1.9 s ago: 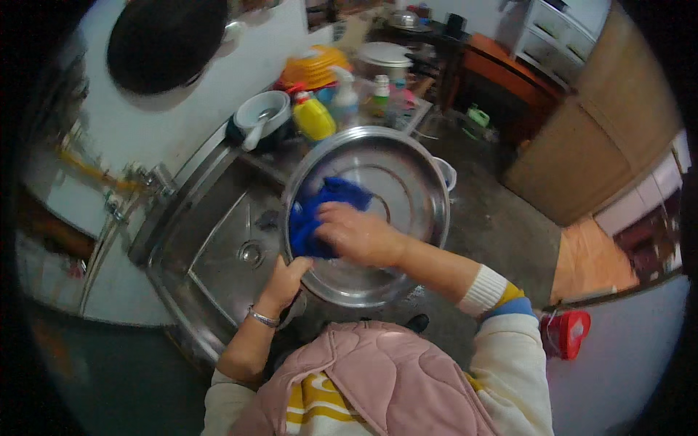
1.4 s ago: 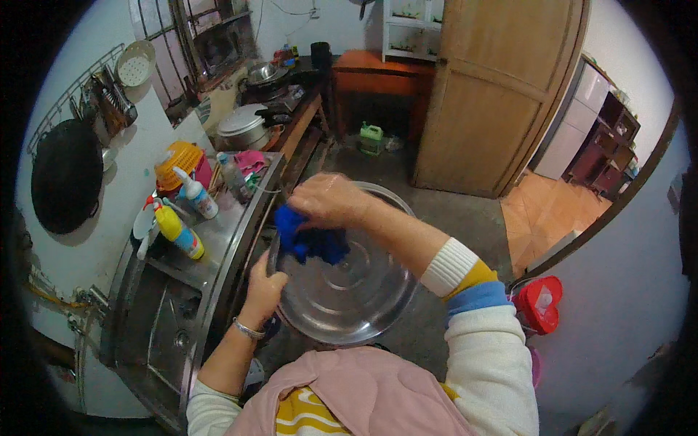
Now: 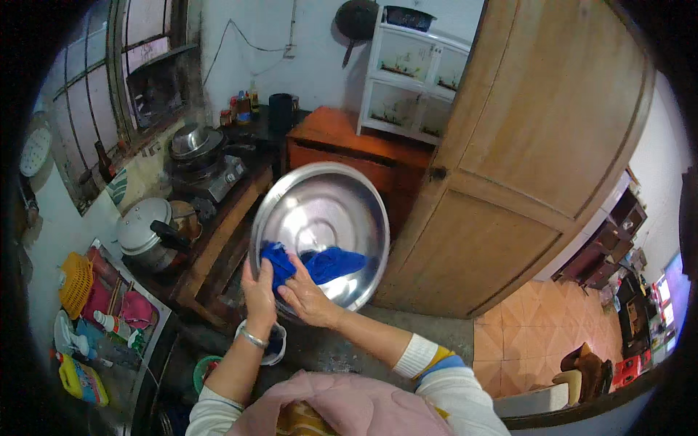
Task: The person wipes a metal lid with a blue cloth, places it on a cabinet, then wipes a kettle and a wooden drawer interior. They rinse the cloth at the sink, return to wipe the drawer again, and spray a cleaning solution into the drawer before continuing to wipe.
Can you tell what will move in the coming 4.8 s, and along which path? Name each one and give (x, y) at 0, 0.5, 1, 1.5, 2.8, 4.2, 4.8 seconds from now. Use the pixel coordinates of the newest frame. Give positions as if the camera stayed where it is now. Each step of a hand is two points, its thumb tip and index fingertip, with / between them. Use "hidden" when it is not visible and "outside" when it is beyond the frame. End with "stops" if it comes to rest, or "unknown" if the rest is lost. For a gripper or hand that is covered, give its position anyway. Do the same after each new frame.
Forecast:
large round steel lid: (321, 238) (319, 205) (284, 168) (294, 153) (308, 70) outside (398, 1)
small blue cloth: (311, 265) (349, 198) (300, 234) (259, 188) (331, 140) (325, 129) (325, 129)
left hand: (267, 258)/(264, 247) (284, 214)/(279, 209) (254, 179)/(255, 180) (268, 159)/(265, 160) (282, 85)/(282, 87) (323, 36)/(325, 38) (326, 42)/(329, 47)
right hand: (278, 296)/(278, 278) (349, 193)/(348, 188) (291, 211)/(291, 205) (269, 162)/(268, 156) (324, 85)/(323, 85) outside (415, 6)/(420, 7)

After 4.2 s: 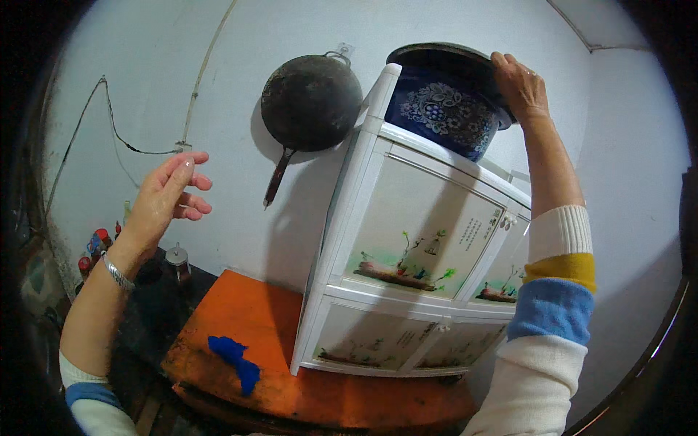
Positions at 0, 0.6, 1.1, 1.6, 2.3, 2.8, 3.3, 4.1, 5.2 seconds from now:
black cylindrical container: (156, 291) (156, 291) (156, 291) (156, 291) (152, 288) (152, 252) (283, 287) (287, 295) (287, 295)
small steel kettle: (178, 263) (178, 263) (178, 263) (178, 263) (178, 263) (178, 263) (178, 263) (183, 264) (206, 261)
left hand: (189, 155)/(205, 160) (202, 180)/(218, 195) (209, 191)/(222, 202) (89, 203)/(78, 189) (147, 291)/(135, 293) (136, 259)/(137, 256) (279, 278)/(265, 280) (187, 278)/(189, 288) (186, 258)/(186, 278)
right hand: (504, 69)/(498, 62) (492, 88)/(499, 94) (489, 90)/(503, 105) (470, 264)/(461, 244) (247, 393)/(243, 381) (235, 364)/(236, 346) (243, 382)/(242, 368) (245, 385)/(242, 370) (246, 379)/(245, 371)

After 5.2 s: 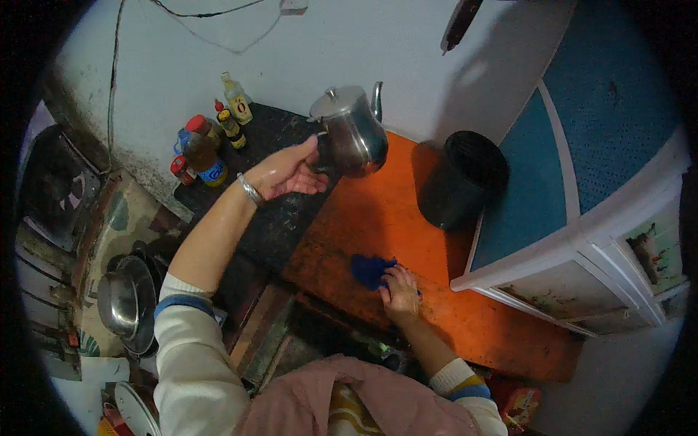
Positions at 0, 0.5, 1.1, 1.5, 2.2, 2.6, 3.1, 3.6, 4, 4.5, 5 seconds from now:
small blue cloth: (374, 271) (426, 313) (414, 284) (419, 288) (424, 313) (424, 313) hidden hidden hidden hidden hidden
small steel kettle: (349, 133) (364, 225) (355, 256) (368, 249) (363, 260) (358, 261) (355, 274) stops
left hand: (314, 135)/(316, 165) (340, 257)/(343, 270) (323, 290)/(321, 280) (314, 404)/(313, 398) outside outside outside outside outside outside outside
right hand: (385, 287)/(386, 277) (454, 301)/(445, 297) (424, 305)/(419, 285) (421, 305)/(422, 293) (370, 265)/(369, 215) (367, 264)/(360, 221) (272, 352)/(259, 343) outside outside outside (292, 425)/(292, 424)

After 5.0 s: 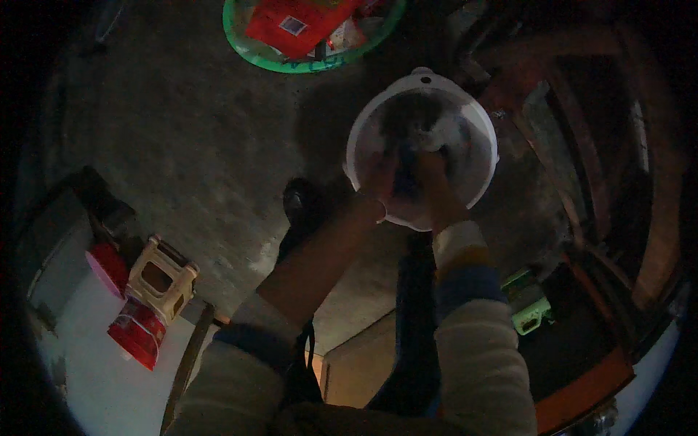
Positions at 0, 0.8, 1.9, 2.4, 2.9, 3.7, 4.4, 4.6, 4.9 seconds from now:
larger blue cloth: (407, 166) (416, 146) (428, 171) (409, 153) (416, 198) (437, 188) (433, 166) (437, 162) (426, 171)
left hand: (402, 159)/(392, 144) (434, 179)/(423, 162) (408, 159)/(413, 151) (387, 159)/(392, 155) (423, 158)/(426, 165) (419, 170)/(436, 168) (432, 181)/(416, 166) (423, 174)/(416, 156) (396, 145)/(407, 139)
right hand: (416, 158)/(415, 152) (428, 190)/(446, 148) (451, 206)/(458, 177) (421, 154)/(437, 133) (424, 270)/(427, 228) (440, 152)/(434, 133) (434, 137)/(423, 134) (426, 142)/(434, 135) (425, 153)/(431, 151)

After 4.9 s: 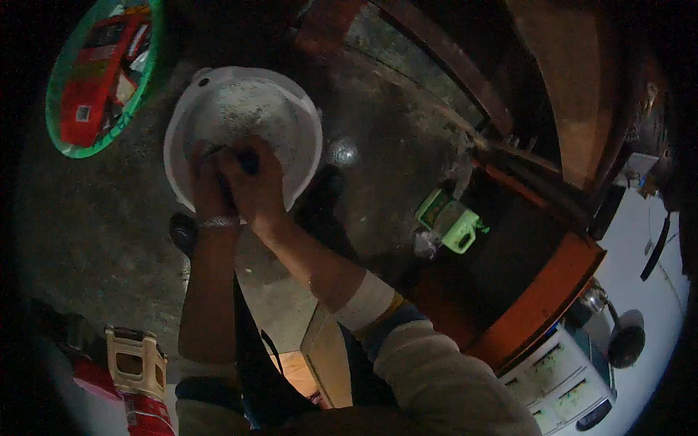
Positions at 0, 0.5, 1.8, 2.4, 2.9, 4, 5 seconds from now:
larger blue cloth: (238, 169) (258, 211) outside (588, 352) (593, 307) (586, 308) (589, 301)
left hand: (210, 156)/(221, 143) (274, 242)/(281, 235) outside (595, 353)/(605, 345) (591, 307)/(600, 293) (590, 305)/(599, 289) (597, 304)/(602, 279)
right hand: (225, 155)/(234, 148) (226, 200)/(221, 210) outside/(491, 435) (592, 354)/(594, 339) (596, 311)/(590, 305) (591, 306)/(589, 301) (594, 301)/(591, 294)

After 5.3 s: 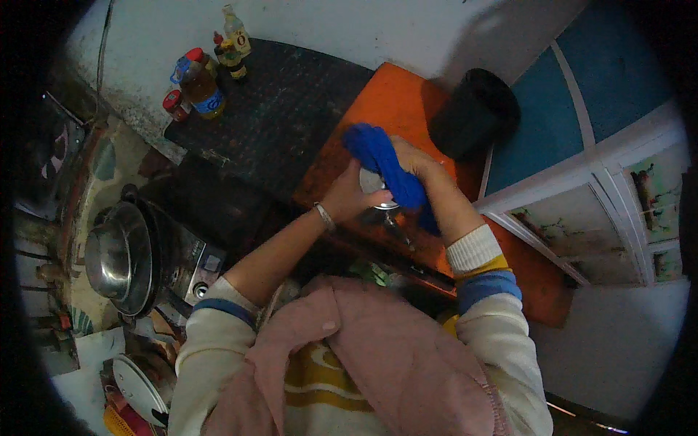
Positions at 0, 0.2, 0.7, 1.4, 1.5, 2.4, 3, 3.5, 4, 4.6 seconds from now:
larger blue cloth: (385, 165) (403, 171) (409, 178) (419, 192) (418, 187) (438, 205) (427, 195) (430, 179) (428, 191) (414, 227)
small steel kettle: (377, 193) (380, 190) (383, 191) (388, 188) (388, 189) (394, 185) (396, 181) (400, 185) (394, 183) (399, 170)
left hand: (389, 196)/(368, 152) (388, 187)/(368, 154) (389, 182)/(386, 158) (398, 179)/(396, 159) (399, 179)/(397, 160) (399, 176)/(396, 155) (400, 175)/(398, 157) (400, 174)/(403, 155) (395, 167)/(399, 148) (410, 175)/(382, 143)
right hand: (374, 156)/(369, 147) (397, 165)/(391, 155) (408, 157)/(412, 146) (410, 171)/(414, 156) (407, 166)/(406, 156) (424, 190)/(421, 173) (428, 180)/(440, 166) (428, 134)/(413, 134) (448, 153)/(436, 157) (447, 197)/(433, 198)

